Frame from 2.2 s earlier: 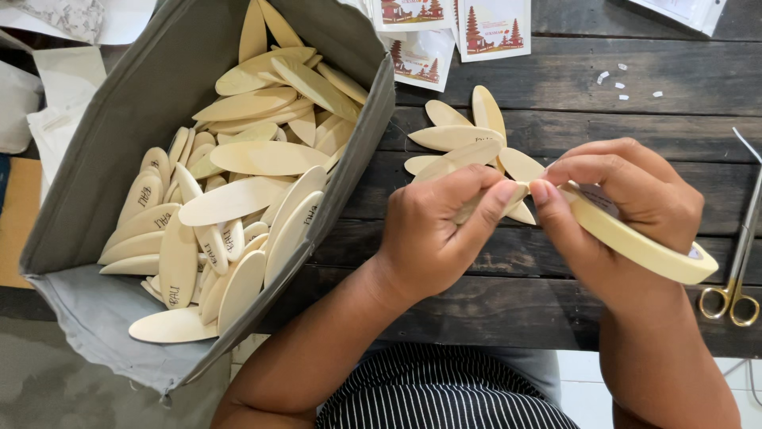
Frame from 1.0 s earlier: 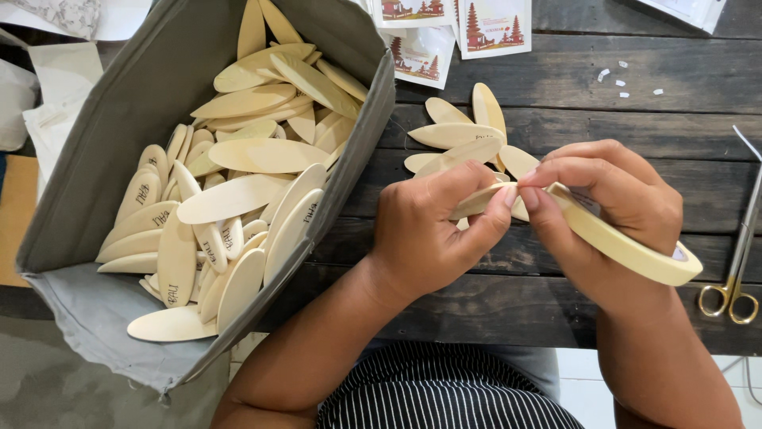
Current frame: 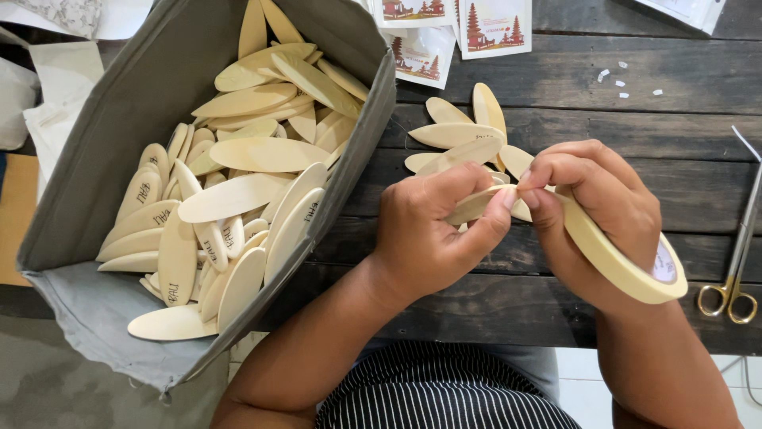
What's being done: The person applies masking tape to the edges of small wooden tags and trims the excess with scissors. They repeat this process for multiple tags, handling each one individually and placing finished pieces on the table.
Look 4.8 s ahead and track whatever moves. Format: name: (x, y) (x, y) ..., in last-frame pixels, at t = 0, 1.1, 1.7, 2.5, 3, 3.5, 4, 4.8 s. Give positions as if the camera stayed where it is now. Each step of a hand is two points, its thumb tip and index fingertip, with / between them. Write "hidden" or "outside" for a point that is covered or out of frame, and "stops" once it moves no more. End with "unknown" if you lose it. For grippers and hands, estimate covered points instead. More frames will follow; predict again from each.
roll of cream masking tape: (619, 244) (632, 219) (573, 200) (512, 239) stops
gold-handled steel scissors: (738, 256) (738, 256) (738, 256) (731, 257) (684, 356) (531, 363) (506, 352) (498, 347)
surfboard-shaped wooden tag: (474, 205) (477, 201) (467, 198) (443, 280) (435, 284) (437, 300) (430, 316) (424, 317)
left hand: (507, 196)/(480, 212) (512, 197)/(505, 204) (492, 186)/(455, 213) (467, 273)/(465, 285) (458, 275)/(461, 292) (447, 286)/(456, 299) (437, 298)/(448, 311) (438, 299)/(439, 315)
right hand: (532, 184)/(534, 188) (532, 184)/(535, 189) (540, 198)/(506, 162) (716, 302)/(729, 303) (689, 423)/(676, 390) (568, 425)/(543, 418) (543, 414)/(532, 408) (524, 406)/(531, 401)

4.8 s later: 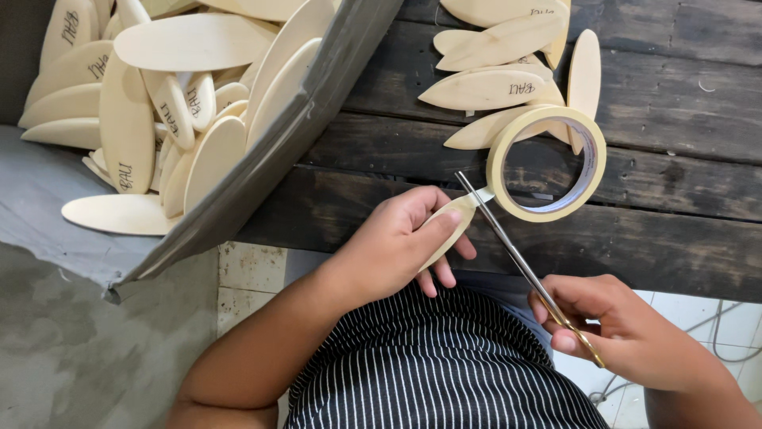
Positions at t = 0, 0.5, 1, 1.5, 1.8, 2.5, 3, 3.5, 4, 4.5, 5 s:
gold-handled steel scissors: (529, 272) (519, 271) (513, 268) (517, 261) (524, 253) (545, 294) (546, 294) (551, 286) (555, 275) (584, 280) (641, 175)
surfboard-shaped wooden tag: (443, 234) (441, 235) (442, 237) (440, 237) (439, 237) (482, 265) (477, 271) (467, 274) (466, 272) (480, 272) (487, 268)
left hand: (463, 212)/(460, 232) (462, 203)/(454, 233) (463, 202)/(455, 231) (462, 203)/(449, 232) (458, 204)/(446, 233) (494, 250)/(504, 259) (510, 255)/(506, 273) (500, 268)/(518, 255) (499, 264)/(516, 259) (504, 271)/(526, 247) (487, 284)/(508, 261)
right hand: (549, 337)/(551, 333) (539, 335)/(532, 329) (526, 334)/(540, 330) (537, 332)/(562, 327) (556, 316)/(583, 321) (551, 397)/(533, 340) (543, 398)/(539, 340) (520, 360)/(559, 306) (537, 341)/(588, 312) (602, 381)/(590, 343) (555, 274)/(559, 251)

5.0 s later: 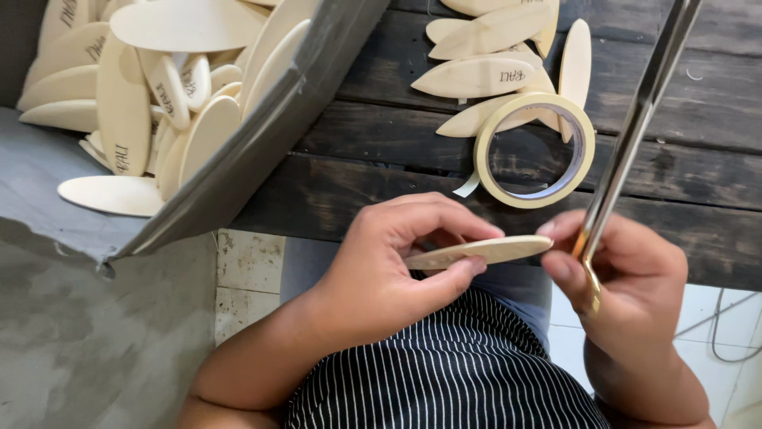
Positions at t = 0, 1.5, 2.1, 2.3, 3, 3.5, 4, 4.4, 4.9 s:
gold-handled steel scissors: (625, 155) (536, 267) (532, 251) (529, 242) (533, 239) (553, 279) (549, 266) (551, 265) (554, 263)
surfboard-shaped wooden tag: (479, 251) (420, 221) (420, 217) (413, 218) (410, 207) (426, 218) (428, 222) stops
left hand: (477, 264)/(497, 241) (491, 238)/(481, 216) (486, 228)/(485, 211) (487, 218)/(493, 224) (480, 219)/(472, 202) (494, 243)/(484, 219) (495, 249)/(480, 230) (498, 250)/(485, 232) (499, 248)/(494, 238)
right hand: (545, 258)/(549, 237) (495, 338)/(531, 291) (488, 312)/(533, 278) (495, 305)/(541, 277) (514, 291)/(561, 282) (558, 373)/(581, 337) (534, 339)/(584, 300) (539, 333)/(595, 285) (544, 326)/(599, 293)

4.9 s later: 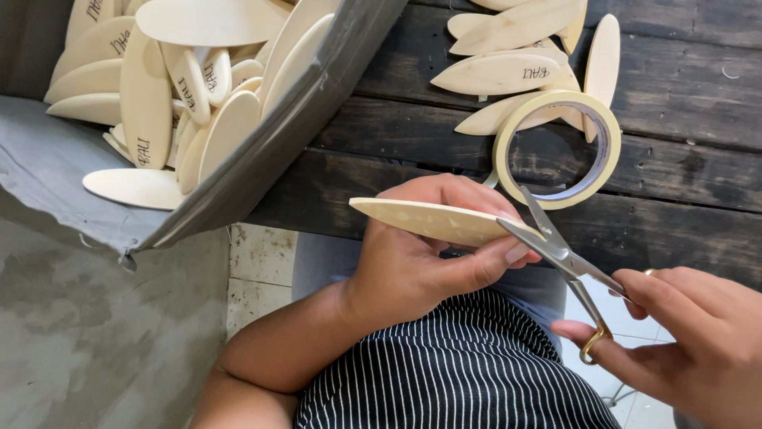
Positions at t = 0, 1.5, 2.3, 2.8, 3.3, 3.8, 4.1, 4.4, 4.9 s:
gold-handled steel scissors: (574, 265) (569, 244) (572, 222) (625, 219) (559, 237) (558, 226) (559, 216) (563, 212) (569, 211)
surfboard-shaped wooden tag: (446, 223) (475, 195) (465, 184) (469, 184) (481, 183) (477, 181) (475, 178) (468, 173) (465, 171)
left hand: (521, 249)/(516, 238) (536, 200)/(533, 178) (527, 187)/(527, 176) (528, 185)/(526, 171) (540, 183)/(541, 165) (534, 180)/(519, 179) (525, 177)/(516, 170) (521, 174)/(516, 161) (520, 173)/(518, 167)
right hand: (561, 329)/(621, 297) (510, 318)/(557, 274) (527, 276)/(589, 281) (646, 358)/(568, 292) (496, 329)/(536, 282) (497, 295)/(543, 265) (497, 284)/(548, 267) (508, 277)/(564, 268) (524, 271)/(585, 269)

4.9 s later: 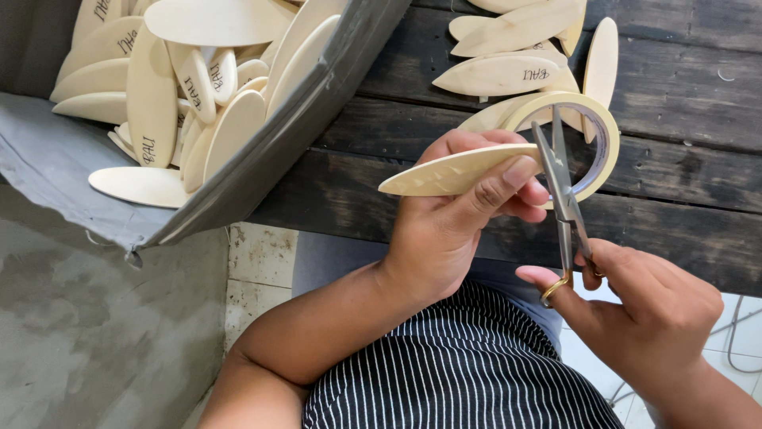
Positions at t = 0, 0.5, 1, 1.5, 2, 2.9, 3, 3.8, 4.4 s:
gold-handled steel scissors: (567, 211) (602, 236) (575, 238) (580, 251) (580, 255) (620, 226) (611, 215) (672, 154) (652, 155)
surfboard-shaped wooden tag: (466, 170) (469, 177) (471, 188) (459, 204) (459, 205) (460, 185) (468, 183) (508, 228) (530, 244)
left hand: (519, 172)/(517, 166) (523, 181)/(520, 166) (533, 196)/(529, 179) (517, 239)/(517, 209) (520, 246)/(518, 215) (520, 194)/(544, 159) (527, 185)/(546, 152) (495, 270)/(537, 218) (538, 254)/(562, 211)
right hand: (522, 270)/(583, 268) (565, 340)/(582, 296) (523, 312)/(580, 259) (549, 324)/(616, 275) (556, 323)/(635, 280) (578, 345)/(572, 300) (563, 333)/(550, 290) (564, 227)/(574, 213) (556, 238)/(567, 232)

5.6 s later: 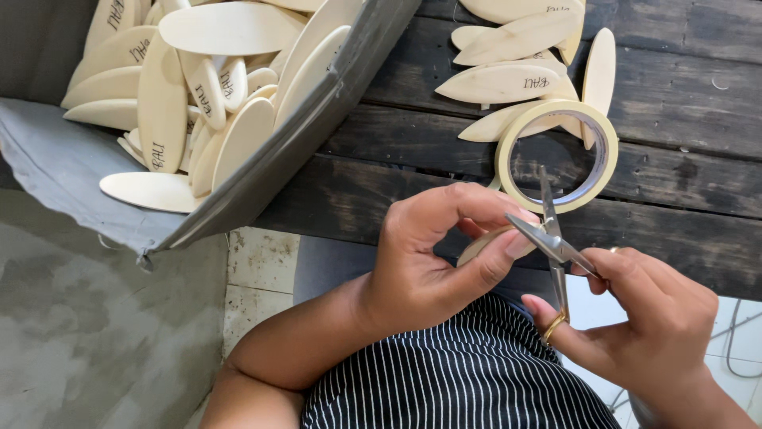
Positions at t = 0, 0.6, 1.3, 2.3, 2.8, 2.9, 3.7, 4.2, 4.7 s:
gold-handled steel scissors: (560, 254) (564, 257) (573, 248) (663, 154) (655, 152) (647, 150) (554, 252) (553, 253) (557, 245)
surfboard-shaped wooden tag: (491, 242) (492, 241) (501, 244) (500, 235) (472, 203) (467, 191) (440, 206) (434, 208) (434, 201)
left hand: (519, 241)/(524, 223) (513, 247)/(525, 227) (512, 237)/(522, 220) (524, 238)/(530, 221) (534, 228)/(541, 198) (527, 231)/(527, 207) (511, 244)/(512, 218) (508, 248)/(507, 226) (498, 238)/(502, 210)
right hand: (526, 295)/(581, 265) (542, 297)/(609, 273) (568, 281)/(633, 273) (562, 255)/(574, 223) (554, 226)/(553, 214) (546, 232)/(547, 219) (509, 326)/(576, 263) (518, 307)/(600, 260) (540, 293)/(632, 275)

